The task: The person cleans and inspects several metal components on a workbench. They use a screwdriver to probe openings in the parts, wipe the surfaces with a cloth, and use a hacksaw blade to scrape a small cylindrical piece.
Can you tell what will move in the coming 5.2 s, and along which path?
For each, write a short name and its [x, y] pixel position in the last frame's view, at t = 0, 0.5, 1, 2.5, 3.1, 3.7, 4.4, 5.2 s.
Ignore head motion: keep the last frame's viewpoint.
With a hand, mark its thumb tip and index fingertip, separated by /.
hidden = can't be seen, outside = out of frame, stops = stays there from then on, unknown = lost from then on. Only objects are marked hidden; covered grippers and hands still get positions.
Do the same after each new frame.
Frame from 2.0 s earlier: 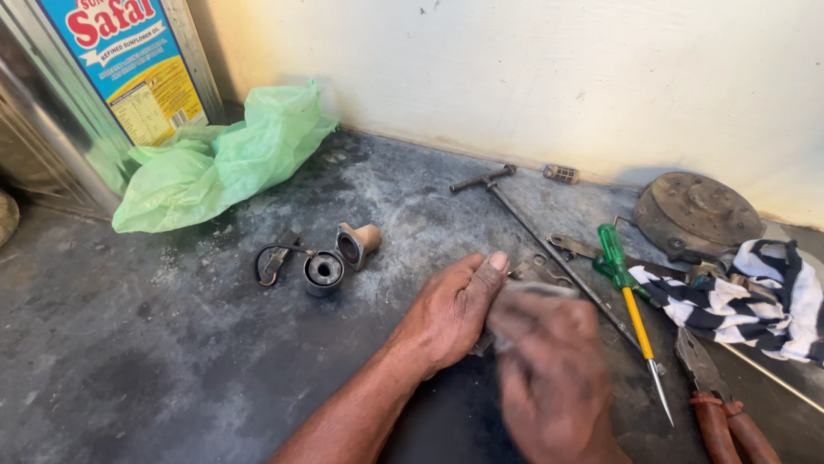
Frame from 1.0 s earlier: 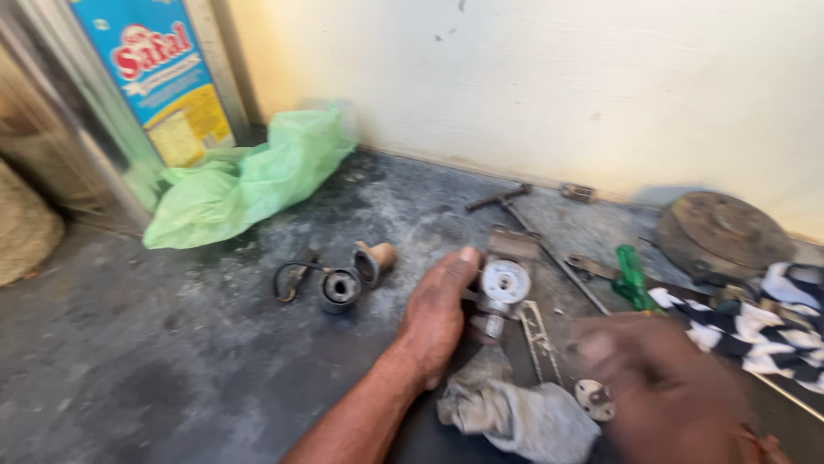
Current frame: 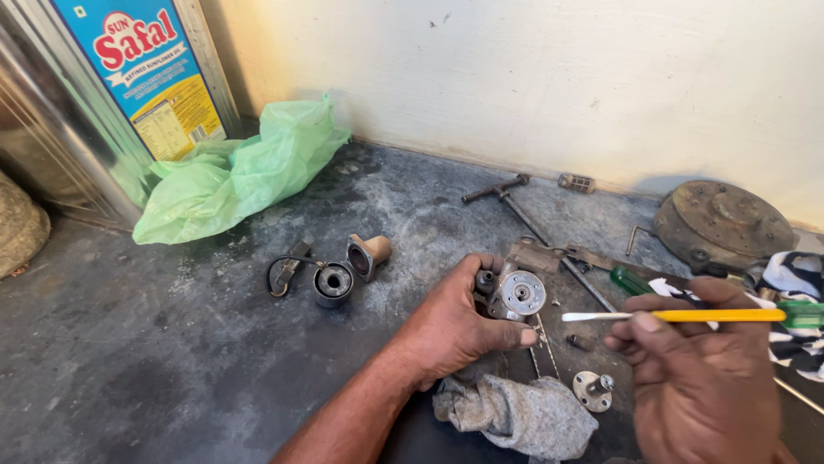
metal valve body with round silver face: [518, 291] [509, 277] [515, 281] [518, 288] [516, 282] [515, 284] [518, 282] [524, 296]
green and yellow screwdriver: [734, 314] [664, 302] [638, 247] stops
hacksaw blade piece: [542, 352] [542, 352] [539, 330] [642, 283] [654, 285] [617, 292] [619, 296] [648, 292]
left hand: [534, 337]/[510, 273] [526, 315]/[503, 262] [528, 323]/[502, 262] [527, 330]/[502, 279] [529, 323]/[505, 273] [526, 334]/[505, 273] [522, 331]/[507, 273] [528, 345]/[518, 281]
right hand: [657, 322]/[696, 286] [658, 338]/[679, 308] [537, 359]/[564, 346] [607, 293]/[616, 285] [592, 287]/[610, 281] [568, 296]/[584, 279] [566, 297]/[588, 281] [591, 288]/[607, 280]

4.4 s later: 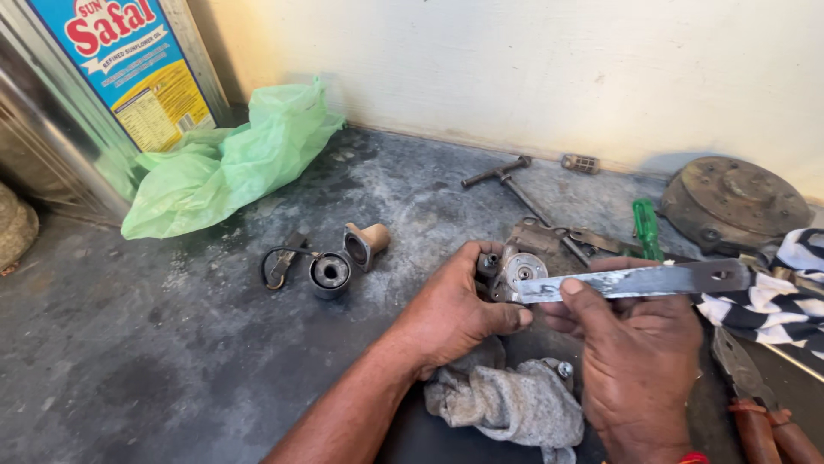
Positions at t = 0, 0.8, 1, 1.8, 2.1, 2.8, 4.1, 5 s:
metal valve body with round silver face: [520, 269] [527, 283] [524, 291] [526, 290] [524, 292] [528, 288] [529, 293] [534, 296]
hacksaw blade piece: [631, 281] [660, 277] [648, 274] [643, 267] [640, 268] [705, 277] [643, 288] [630, 282]
left hand: [525, 320]/[508, 260] [532, 334]/[521, 268] [529, 337]/[522, 271] [520, 336]/[521, 277] [520, 336]/[521, 275] [518, 331]/[521, 272] [524, 340]/[526, 267] [527, 343]/[529, 267]
right hand: [571, 284]/[594, 266] [598, 274]/[615, 265] [588, 272]/[614, 262] [583, 272]/[603, 254] [576, 270]/[594, 251] [628, 267]/[638, 254] [568, 289]/[574, 276] [570, 298]/[575, 279]

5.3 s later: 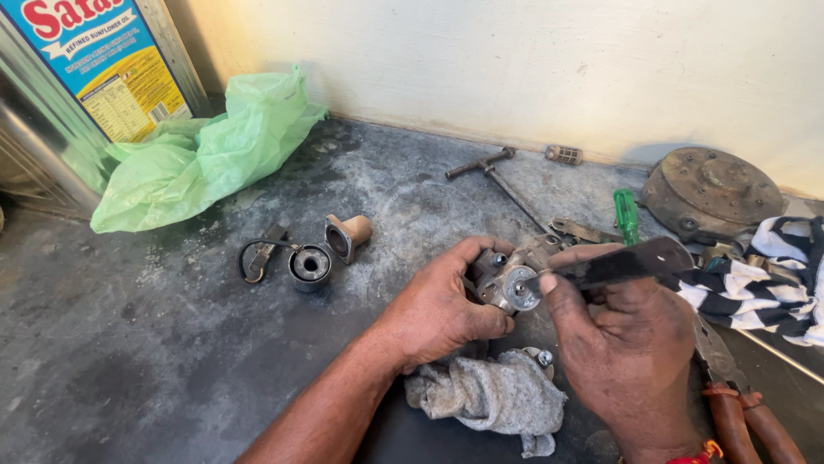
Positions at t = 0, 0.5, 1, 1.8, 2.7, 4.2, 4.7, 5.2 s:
metal valve body with round silver face: [515, 284] [519, 289] [517, 287] [492, 246] [511, 278] [513, 287] [517, 289] [513, 273]
grey wiping cloth: [489, 394] [489, 394] [489, 394] [427, 411] [491, 418] stops
hacksaw blade piece: [610, 268] [611, 266] [601, 269] [490, 321] [614, 252] [588, 258] [586, 253] [657, 255]
left hand: [508, 331]/[511, 257] [508, 335]/[512, 261] [509, 330]/[513, 256] [482, 287]/[479, 222] [494, 314]/[503, 248] [496, 316]/[507, 258] [500, 316]/[507, 270] [491, 299]/[497, 249]
right hand: [553, 282]/[559, 265] [558, 285]/[563, 266] [548, 290]/[554, 266] [466, 386]/[458, 383] [553, 288]/[560, 267] [545, 288]/[550, 280] [547, 287]/[556, 278] [579, 286]/[589, 272]

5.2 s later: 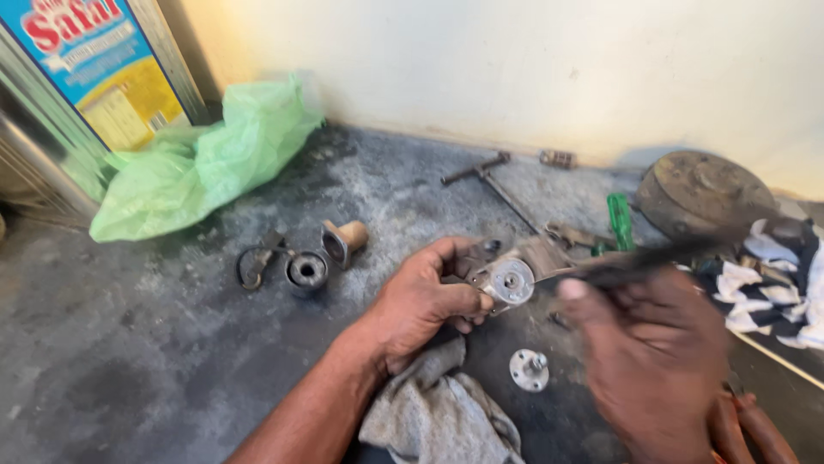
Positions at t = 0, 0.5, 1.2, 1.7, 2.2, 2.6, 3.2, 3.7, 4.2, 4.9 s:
metal valve body with round silver face: [510, 277] [513, 264] [522, 273] [523, 278] [526, 281] [530, 279] [535, 284] [538, 293] stops
hacksaw blade piece: [650, 259] [670, 275] [670, 272] [667, 279] [658, 276] [660, 277] [656, 265] [651, 253] [619, 246] [640, 255]
left hand: [489, 303]/[494, 253] [507, 296]/[496, 237] [478, 261]/[513, 247] [491, 269]/[508, 255] [494, 277]/[509, 262] [500, 275]/[510, 259] [507, 274]/[514, 255] [512, 277]/[525, 254] [517, 278]/[533, 258] [520, 282]/[525, 264]
right hand: [574, 289]/[584, 276] [587, 278]/[590, 264] [577, 276]/[584, 259] [573, 275]/[583, 258] [570, 274]/[587, 265] [571, 271]/[584, 266] [569, 272]/[578, 264] [567, 277]/[573, 272] [557, 283]/[566, 272] [560, 275]/[568, 261]

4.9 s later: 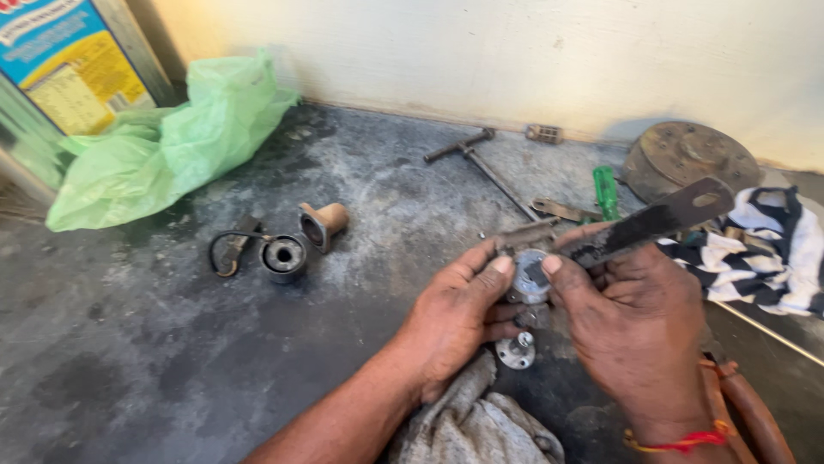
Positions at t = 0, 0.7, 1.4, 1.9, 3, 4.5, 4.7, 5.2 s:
metal valve body with round silver face: [529, 275] [526, 273] [519, 263] [521, 268] [524, 272] [518, 268] stops
hacksaw blade piece: [633, 231] [613, 253] [659, 277] [637, 278] [638, 275] [648, 268] [668, 266] [632, 277]
left hand: [508, 264]/[512, 245] [506, 260]/[507, 241] [489, 248]/[503, 240] [495, 249]/[511, 250] [498, 255]/[512, 249] [490, 256]/[504, 247] [483, 257]/[493, 241] [488, 258]/[502, 245]
right hand: [550, 255]/[559, 240] [561, 277]/[567, 259] [574, 262]/[576, 237] [557, 270]/[559, 250] [553, 269]/[553, 248] [559, 264]/[561, 247] [576, 258]/[583, 240] [548, 270]/[548, 253]

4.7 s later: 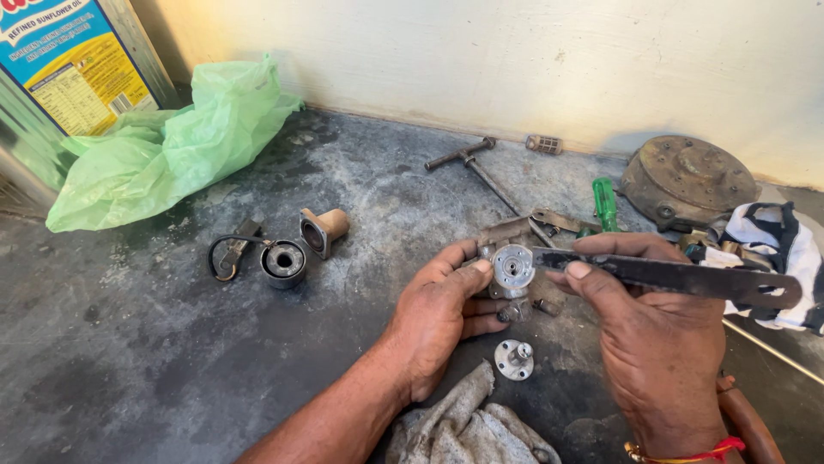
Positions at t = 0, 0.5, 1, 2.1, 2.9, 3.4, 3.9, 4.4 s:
metal valve body with round silver face: [511, 268] [514, 274] [513, 269] [513, 272] [522, 278] [523, 279] [511, 251] [507, 270]
hacksaw blade piece: [666, 276] [629, 286] [648, 278] [617, 315] [672, 277] [642, 290] [702, 275] [721, 276]
left hand: [481, 264]/[492, 247] [486, 265]/[501, 252] [480, 246]/[511, 263] [483, 248]/[512, 271] [497, 260]/[514, 260] [497, 260]/[514, 260] [510, 280]/[492, 221] [487, 294]/[503, 246]
right hand: [574, 266]/[581, 248] [546, 278]/[546, 260] [563, 264]/[573, 247] [537, 283]/[538, 266] [579, 269]/[588, 257] [560, 282]/[562, 266] [621, 251]/[642, 243] [642, 245]/[664, 237]

